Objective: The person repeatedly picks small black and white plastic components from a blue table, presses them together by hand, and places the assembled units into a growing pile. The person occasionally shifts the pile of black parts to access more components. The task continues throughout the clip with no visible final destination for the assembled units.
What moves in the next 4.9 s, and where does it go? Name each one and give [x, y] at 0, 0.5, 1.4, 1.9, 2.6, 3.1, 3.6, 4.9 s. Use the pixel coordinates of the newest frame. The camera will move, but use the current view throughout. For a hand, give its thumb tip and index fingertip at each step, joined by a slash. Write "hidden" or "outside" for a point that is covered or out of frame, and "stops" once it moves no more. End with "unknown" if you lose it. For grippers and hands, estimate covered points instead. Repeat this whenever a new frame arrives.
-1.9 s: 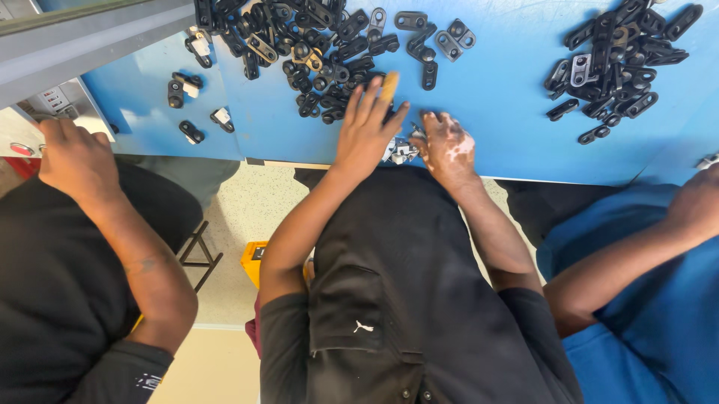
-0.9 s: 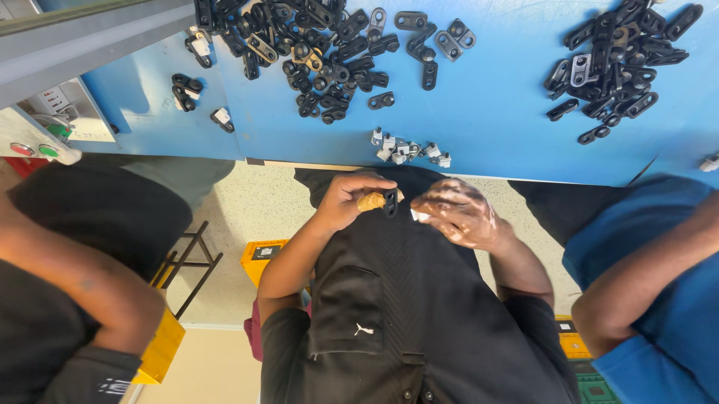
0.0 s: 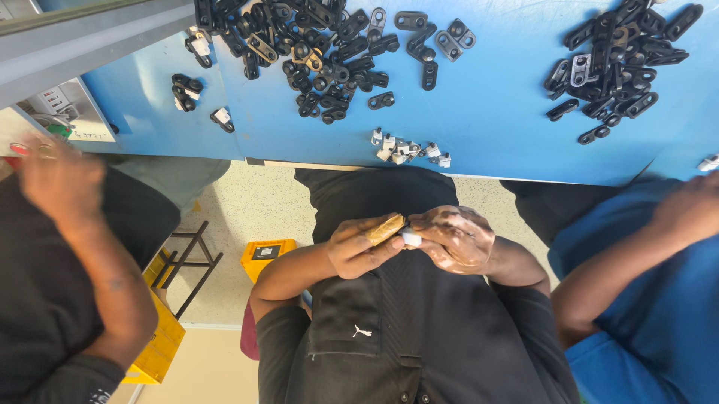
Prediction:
black plastic link: [401, 228] [403, 229] [404, 225] [399, 236] [401, 223] [211, 84] hidden hidden
white plastic clip: [411, 238] [413, 235] [410, 243] [409, 247] [404, 240] [213, 92] hidden hidden
black plastic link: [381, 101] [381, 101] [381, 101] [381, 101] [381, 101] [381, 101] [387, 127] [395, 211]
white plastic clip: [445, 160] [445, 160] [445, 160] [445, 160] [445, 160] [443, 160] [429, 223] [401, 220]
left hand: [405, 243]/[402, 238] [401, 245]/[394, 217] [394, 250]/[385, 234] [389, 244]/[387, 227] [385, 248]/[394, 206] [266, 134]/[250, 122] [383, 139]/[389, 119] [387, 225]/[382, 197]
right hand: [410, 233]/[420, 233] [409, 236]/[415, 223] [407, 234]/[415, 228] [398, 254]/[419, 239] [392, 255]/[408, 232] [437, 162]/[443, 138] [428, 228]/[424, 215] [398, 220]/[420, 218]

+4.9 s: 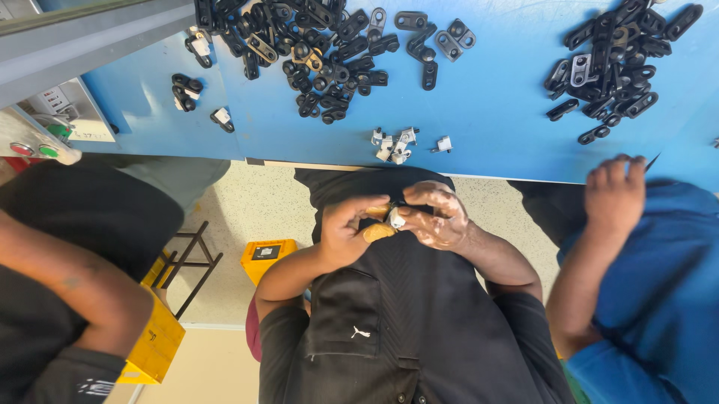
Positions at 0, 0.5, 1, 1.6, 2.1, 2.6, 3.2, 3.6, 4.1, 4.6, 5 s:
black plastic link: [392, 210] [391, 231] [392, 233] [398, 224] [400, 233] [341, 159] hidden hidden hidden hidden hidden
white plastic clip: [398, 219] [403, 241] [407, 240] [408, 242] [403, 245] [354, 169] hidden hidden hidden hidden hidden
black plastic link: [333, 116] [333, 116] [333, 116] [333, 116] [333, 116] [333, 116] [330, 123] [358, 170] [402, 191] [401, 204] [398, 201]
white plastic clip: [444, 144] [444, 144] [444, 144] [444, 144] [444, 144] [444, 144] [451, 150] [426, 194] [410, 185] [417, 197] [432, 195]
left hand: [385, 224]/[379, 195] [386, 243]/[379, 221] [385, 239]/[375, 227] [394, 238]/[379, 220] [392, 238]/[380, 234] [338, 173]/[331, 163] [330, 135]/[326, 121] [353, 165]/[359, 159] [396, 197]/[402, 179] [388, 207]/[398, 190] [394, 209]/[391, 190]
right hand: [396, 219]/[417, 217] [403, 240]/[412, 232] [397, 238]/[404, 228] [400, 234]/[410, 227] [401, 241]/[416, 239] [405, 197]/[412, 172] [442, 159]/[442, 154] [420, 207]/[428, 189] [405, 200]/[415, 190] [412, 211]/[411, 193] [417, 214]/[428, 195]

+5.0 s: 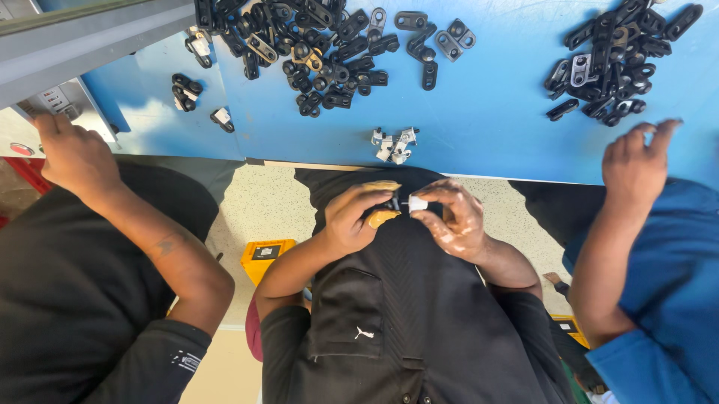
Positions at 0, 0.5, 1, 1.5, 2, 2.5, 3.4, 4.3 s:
black plastic link: [394, 203] [386, 237] [397, 227] [400, 238] [394, 230] [396, 234] [398, 230] [202, 103]
white plastic clip: [417, 203] [411, 216] [403, 232] [412, 240] [407, 236] [404, 239] [398, 245] [190, 100]
left hand: [391, 211]/[388, 192] [391, 224]/[397, 215] [393, 233]/[391, 218] [392, 249]/[385, 232] [391, 243]/[377, 224] [391, 244]/[370, 239] [382, 247]/[370, 233] [340, 113]/[340, 97]
right hand: [414, 216]/[425, 197] [400, 240]/[407, 240] [408, 234]/[431, 227] [422, 234]/[417, 228] [412, 236]/[421, 235] [401, 233]/[422, 228] [402, 233]/[416, 245] [422, 149]/[415, 138]

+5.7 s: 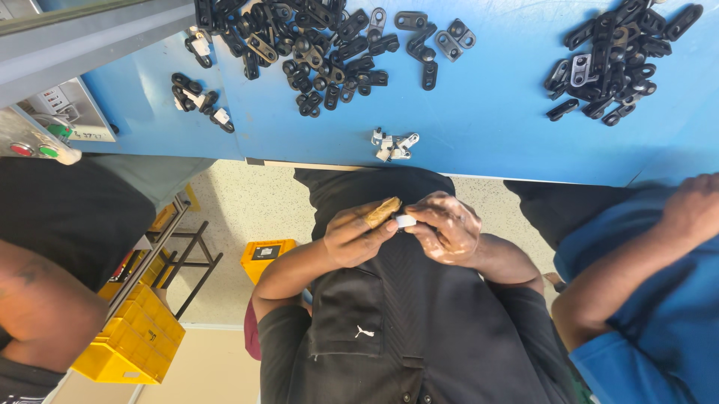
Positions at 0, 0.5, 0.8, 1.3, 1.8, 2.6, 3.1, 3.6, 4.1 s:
black plastic link: [398, 213] [395, 216] [401, 214] [410, 218] [404, 212] [405, 222] [315, 135] [190, 56] [190, 56]
white plastic clip: [406, 221] [406, 222] [413, 222] [433, 227] [410, 228] [409, 234] [327, 142] [177, 50] [177, 50]
white plastic clip: hidden hidden hidden hidden hidden hidden hidden [416, 148] [422, 207]
left hand: [391, 224]/[394, 216] [389, 230]/[383, 210] [390, 230]/[385, 206] [394, 234]/[388, 222] [398, 233]/[387, 213] [386, 240]/[378, 212] [319, 157]/[308, 145] [331, 107]/[327, 87] [358, 139]/[359, 126]
right hand: [408, 224]/[417, 212] [409, 224]/[413, 213] [411, 225]/[415, 212] [411, 227]/[418, 216] [408, 226]/[418, 210] [406, 222]/[424, 226] [407, 172]/[407, 150] [416, 159]/[423, 149] [427, 214]/[426, 198]

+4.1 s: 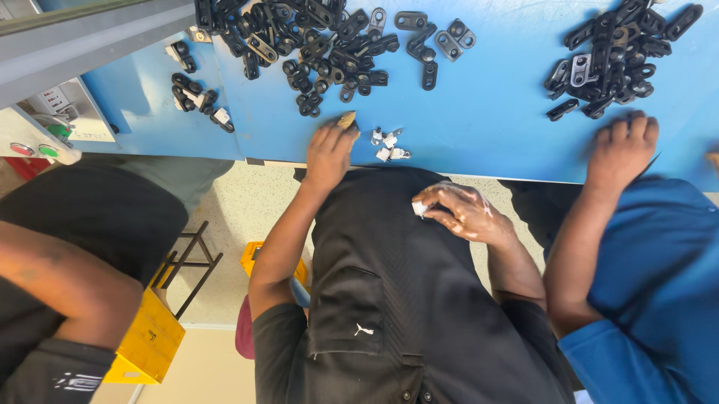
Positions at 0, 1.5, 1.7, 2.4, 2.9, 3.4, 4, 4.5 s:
black plastic link: [347, 123] [396, 220] [394, 230] [401, 245] [396, 235] [392, 236] [376, 204] [174, 63]
white plastic clip: [419, 208] [402, 233] [409, 231] hidden hidden [392, 250] [377, 217] [173, 54]
left hand: [355, 140]/[356, 127] [388, 239]/[382, 210] [390, 240]/[380, 223] [390, 254]/[380, 246] [392, 253]/[377, 240] [384, 248]/[376, 232] [359, 210]/[354, 192] [303, 125]/[293, 104]
right hand: [425, 215]/[423, 199] [399, 230]/[417, 230] [408, 242]/[421, 214] [398, 258]/[414, 246] [401, 249]/[406, 235] [390, 246]/[407, 243] [389, 221]/[392, 201] [405, 144]/[389, 128]

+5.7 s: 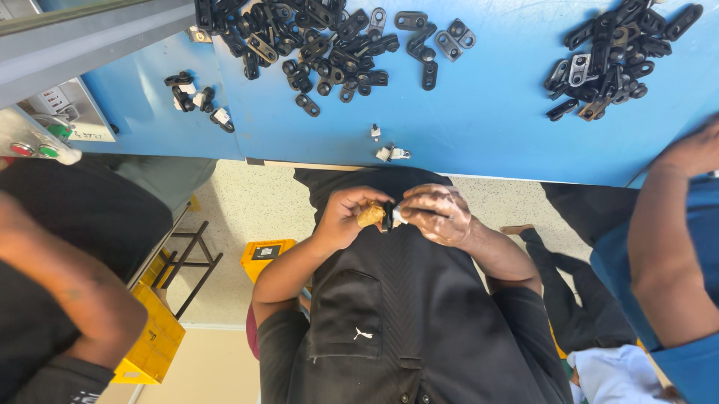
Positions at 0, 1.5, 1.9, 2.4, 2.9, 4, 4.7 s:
black plastic link: [388, 217] [390, 224] [389, 223] [378, 220] [395, 229] [191, 115] [184, 111]
white plastic clip: [399, 214] [403, 236] [410, 233] [391, 234] [396, 240] [203, 119] [193, 110]
bunch of white plastic clips: hidden [494, 90] [494, 90] [494, 90] [494, 90] [494, 90] [471, 93]
left hand: [381, 213]/[389, 202] [382, 239]/[372, 224] [381, 237]/[368, 224] [372, 227]/[364, 224] [384, 244]/[378, 224] [194, 120]/[180, 113] [431, 72]/[459, 43]
right hand: [401, 213]/[407, 211] [476, 113]/[473, 111] [391, 242]/[395, 225] [385, 233]/[395, 222] [385, 247]/[405, 234] [525, 129]/[559, 122] [490, 56]/[515, 20]

